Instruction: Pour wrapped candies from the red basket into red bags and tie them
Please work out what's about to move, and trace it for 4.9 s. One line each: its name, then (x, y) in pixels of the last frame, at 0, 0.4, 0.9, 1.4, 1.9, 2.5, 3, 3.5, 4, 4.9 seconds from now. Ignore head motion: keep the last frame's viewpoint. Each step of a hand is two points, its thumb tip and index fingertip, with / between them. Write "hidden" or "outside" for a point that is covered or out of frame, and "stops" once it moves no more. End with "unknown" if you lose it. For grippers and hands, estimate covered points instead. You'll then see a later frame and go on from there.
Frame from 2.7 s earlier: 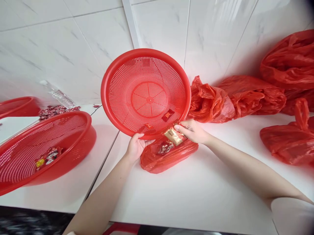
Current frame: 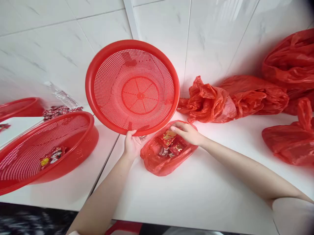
red perforated plastic basket: (133, 89) (149, 82) (164, 49) (121, 76) outside (38, 164) (36, 152) stops
red perforated plastic basket: (47, 151) (47, 151) (29, 156) (97, 136) (132, 111) (136, 109) stops
red plastic bag: (168, 151) (168, 151) (168, 151) (168, 151) (168, 151) (168, 151) (165, 158) (172, 146) (189, 135) (183, 150)
red and yellow candy packet: (45, 162) (45, 162) (35, 167) (100, 132) (133, 110) (136, 108) stops
left hand: (137, 130)/(139, 123) (133, 128)/(138, 124) (102, 131)/(94, 129) (143, 132)/(142, 130) (130, 128)/(134, 125) (135, 134)/(136, 129) (147, 151)/(137, 155) (145, 142)/(140, 150) (154, 96)/(158, 85) (187, 119)/(189, 131)
right hand: (171, 128)/(169, 131) (176, 121)/(172, 122) (215, 89)/(206, 90) (198, 110)/(190, 109) (95, 189)/(99, 184) (81, 168)/(82, 160) (151, 139)/(146, 138) (190, 114)/(186, 106) (212, 103)/(207, 97) (200, 121)/(186, 113)

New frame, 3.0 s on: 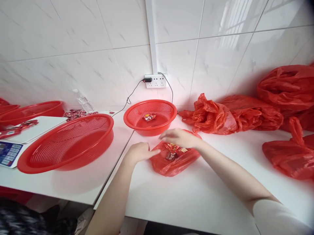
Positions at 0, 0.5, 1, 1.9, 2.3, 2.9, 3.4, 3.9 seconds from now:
red plastic bag: (175, 157) (182, 147) (198, 137) (199, 143) (189, 142) (195, 140) (198, 145) (194, 132)
left hand: (157, 152)/(149, 155) (160, 141)/(156, 148) (175, 105)/(176, 98) (196, 123)/(197, 133) (182, 114)/(183, 128) (190, 123)/(190, 130) (191, 122)/(199, 115) (168, 111)/(172, 108)
right hand: (164, 140)/(160, 139) (197, 122)/(193, 116) (215, 115)/(211, 110) (206, 124)/(197, 118) (208, 115)/(209, 113) (196, 118)/(190, 115) (195, 114)/(191, 118) unknown

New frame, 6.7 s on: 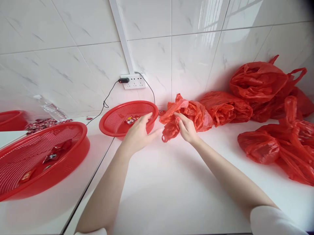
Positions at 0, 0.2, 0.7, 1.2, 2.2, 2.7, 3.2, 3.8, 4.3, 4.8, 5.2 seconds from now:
red plastic bag: (173, 121) (167, 125) (172, 125) (182, 118) (169, 126) (168, 119) (168, 139) (167, 129) (174, 127) (168, 124) (168, 130)
left hand: (161, 131)/(154, 114) (162, 130)/(162, 125) (168, 129)/(171, 125) (146, 118)/(149, 119) (154, 125)/(156, 114) (145, 127)/(148, 120) (153, 127)/(155, 130) (150, 123)/(146, 125) (161, 138)/(159, 142) (154, 116)/(159, 118) (159, 129)/(158, 127)
right hand: (178, 119)/(172, 115) (174, 121)/(169, 122) (189, 107)/(180, 111) (233, 93)/(221, 97) (184, 114)/(178, 113) (194, 111)/(189, 111) (173, 137)/(165, 127) (187, 127)/(182, 125) unknown

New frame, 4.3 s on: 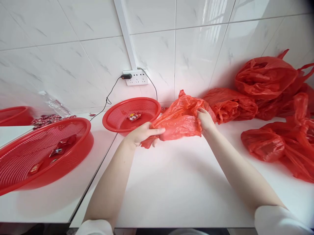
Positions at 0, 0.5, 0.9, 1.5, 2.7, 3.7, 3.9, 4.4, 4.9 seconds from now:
red perforated plastic basket: (131, 116) (131, 116) (131, 116) (131, 116) (131, 116) (132, 115) (132, 114) (134, 114) (134, 105)
red plastic bag: (177, 123) (171, 120) (171, 126) (178, 130) (172, 148) (165, 158) stops
red and white patterned candy: hidden hidden hidden hidden hidden (137, 107) (135, 106) (145, 121) (145, 120)
red and yellow candy packet: (132, 116) (132, 116) (132, 116) (132, 116) (132, 116) (128, 111) (129, 117) (130, 125) (129, 118)
left hand: (164, 134)/(162, 138) (157, 112)/(161, 113) (162, 125)/(161, 123) (167, 125)/(169, 127) (177, 156)/(165, 162) (149, 134)/(143, 124) (148, 135)/(143, 120) (145, 136)/(149, 130) (145, 128)/(148, 121)

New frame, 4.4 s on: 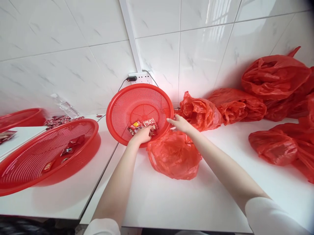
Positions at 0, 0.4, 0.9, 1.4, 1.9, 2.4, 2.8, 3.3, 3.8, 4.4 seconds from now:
red perforated plastic basket: (140, 115) (140, 106) (140, 92) (139, 74) (154, 100) (161, 98) (162, 99) (167, 102) (159, 98) (153, 91)
dark red candy packet: hidden (150, 125) (155, 137) (161, 151) stops
red and white patterned candy: (150, 122) (150, 120) (151, 118) (155, 114) (161, 130) (168, 126) (166, 161) stops
red and yellow candy packet: (135, 125) (135, 119) (134, 110) (135, 104) (144, 123) (150, 124) (150, 125) (162, 122) (161, 116) (162, 123)
brown and white candy packet: hidden hidden (137, 116) (139, 113) (150, 126) (158, 126) (158, 127) (161, 137) (156, 132) hidden
left hand: (150, 137)/(154, 131) (150, 129)/(153, 122) (163, 141)/(170, 144) (110, 106)/(85, 99) (131, 119)/(131, 115) (136, 119)/(136, 114) (138, 120)/(138, 117) (140, 121)/(142, 118) (134, 119)/(135, 118) (131, 116)/(132, 114)

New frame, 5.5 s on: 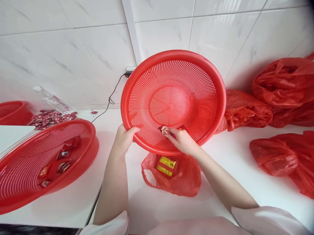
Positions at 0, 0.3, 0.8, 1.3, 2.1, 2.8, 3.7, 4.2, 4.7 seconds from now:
red perforated plastic basket: (47, 164) (47, 164) (47, 164) (47, 164) (47, 164) (36, 167) (105, 134) (139, 118) (139, 119)
red perforated plastic basket: (173, 102) (157, 95) (167, 100) (162, 99) (147, 89) (182, 73) (55, 135) (35, 197) (28, 188)
brown and white candy packet: (165, 131) (168, 138) (167, 165) stops
small red candy packet: (181, 129) (173, 123) (171, 133) (165, 136) (165, 148) stops
left hand: (140, 128)/(140, 125) (132, 126)/(133, 121) (138, 127)/(138, 123) (137, 126)/(137, 122) (129, 124)/(127, 118) (103, 135)/(90, 138) unknown
right hand: (167, 135)/(168, 139) (172, 142)/(173, 146) (166, 140)/(170, 127) (165, 138)/(163, 140) (175, 134)/(179, 142) (206, 109)/(197, 113) (151, 147)/(144, 162) (84, 197)/(77, 207) (68, 211)/(69, 201)

